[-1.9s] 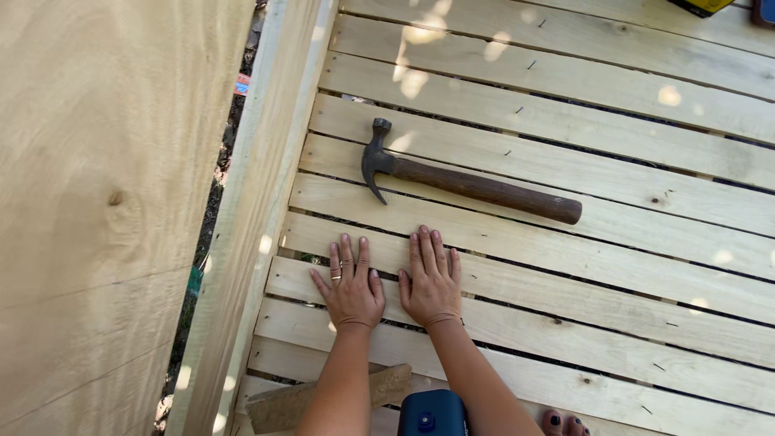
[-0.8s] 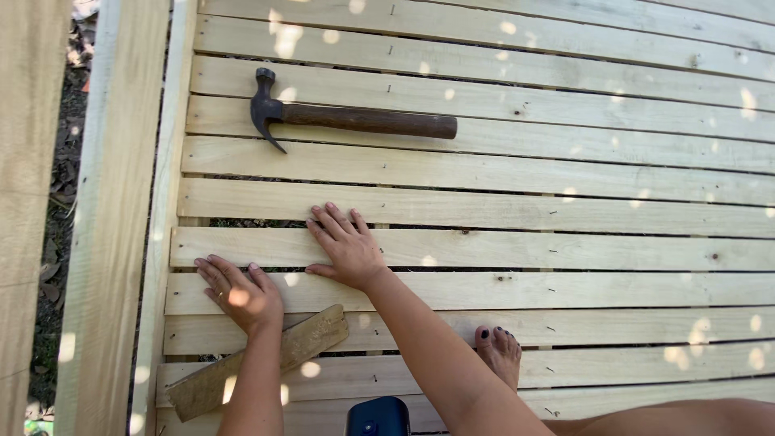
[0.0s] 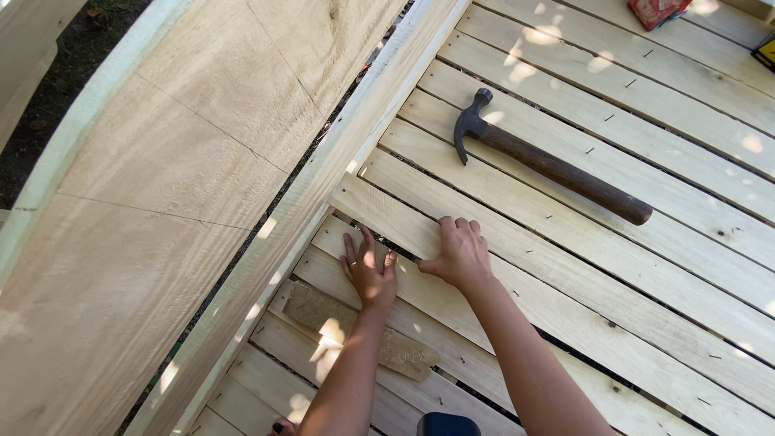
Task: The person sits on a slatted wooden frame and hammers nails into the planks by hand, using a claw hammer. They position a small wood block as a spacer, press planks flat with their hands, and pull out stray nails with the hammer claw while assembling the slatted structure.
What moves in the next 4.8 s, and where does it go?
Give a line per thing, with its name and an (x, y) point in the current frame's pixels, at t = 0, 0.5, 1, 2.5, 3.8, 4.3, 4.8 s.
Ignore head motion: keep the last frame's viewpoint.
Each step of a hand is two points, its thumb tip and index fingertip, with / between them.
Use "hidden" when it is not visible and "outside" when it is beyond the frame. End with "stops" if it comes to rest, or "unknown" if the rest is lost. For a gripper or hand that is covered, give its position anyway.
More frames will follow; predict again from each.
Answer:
long pale wooden slat: (599, 340) (590, 335) (591, 338) (611, 357) (591, 333) stops
left hand: (395, 245)/(364, 214) (402, 239)/(364, 216) (410, 246)/(365, 229) (388, 259)/(345, 243) (405, 250)/(378, 226) (406, 248)/(364, 223) (408, 250)/(364, 226)
right hand: (422, 266)/(442, 228) (422, 261)/(439, 221) (417, 264)/(442, 225) (424, 282)/(425, 247) (431, 273)/(433, 242) (407, 259)/(422, 218) (406, 260)/(422, 220)

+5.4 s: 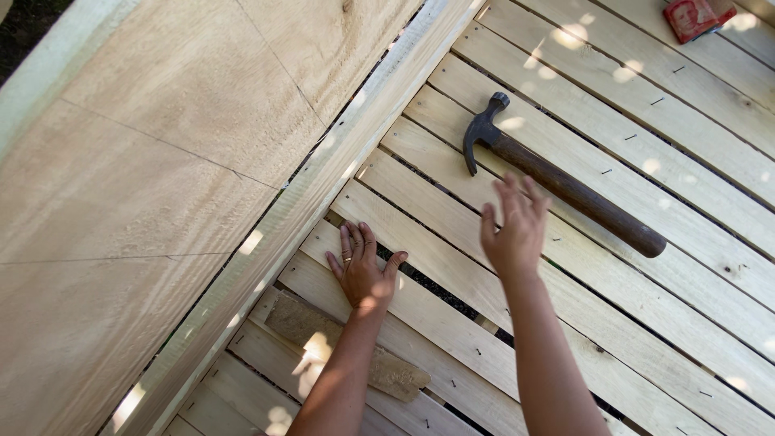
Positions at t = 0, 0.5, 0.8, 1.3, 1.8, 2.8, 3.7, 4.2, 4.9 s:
claw hammer with wooden handle: (562, 184) (492, 204) (442, 241) (423, 235) (442, 250) (417, 255) (405, 249) (460, 259) (435, 230)
left hand: (407, 252)/(363, 223) (408, 243)/(366, 212) (401, 241)/(368, 210) (400, 239)/(369, 208) (402, 241)/(369, 209) (358, 228)/(339, 207) (333, 237)/(332, 216) (385, 225)/(373, 194) (385, 230)/(374, 194)
right hand: (485, 203)/(499, 179) (483, 214)/(498, 222) (437, 246)/(449, 246) (419, 238)/(438, 240) (438, 247)/(445, 250) (397, 241)/(413, 242) (387, 241)/(407, 244) (438, 234)/(449, 245) (410, 217)/(430, 225)

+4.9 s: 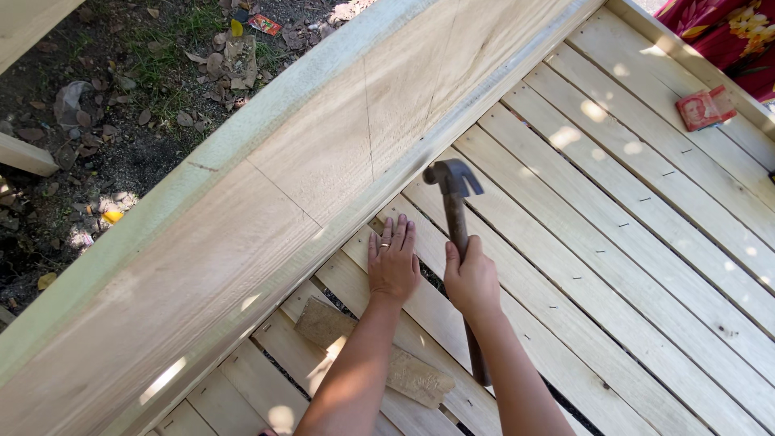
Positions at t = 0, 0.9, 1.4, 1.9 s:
claw hammer with wooden handle: (464, 260) (506, 222) (572, 231) (557, 230)
left hand: (413, 254)/(409, 219) (426, 233)/(424, 204) (423, 239)/(423, 217) (467, 284)/(457, 243)
right hand: (447, 244)/(461, 254) (496, 219)/(511, 227) (565, 242)/(582, 225) (553, 355)/(589, 350)

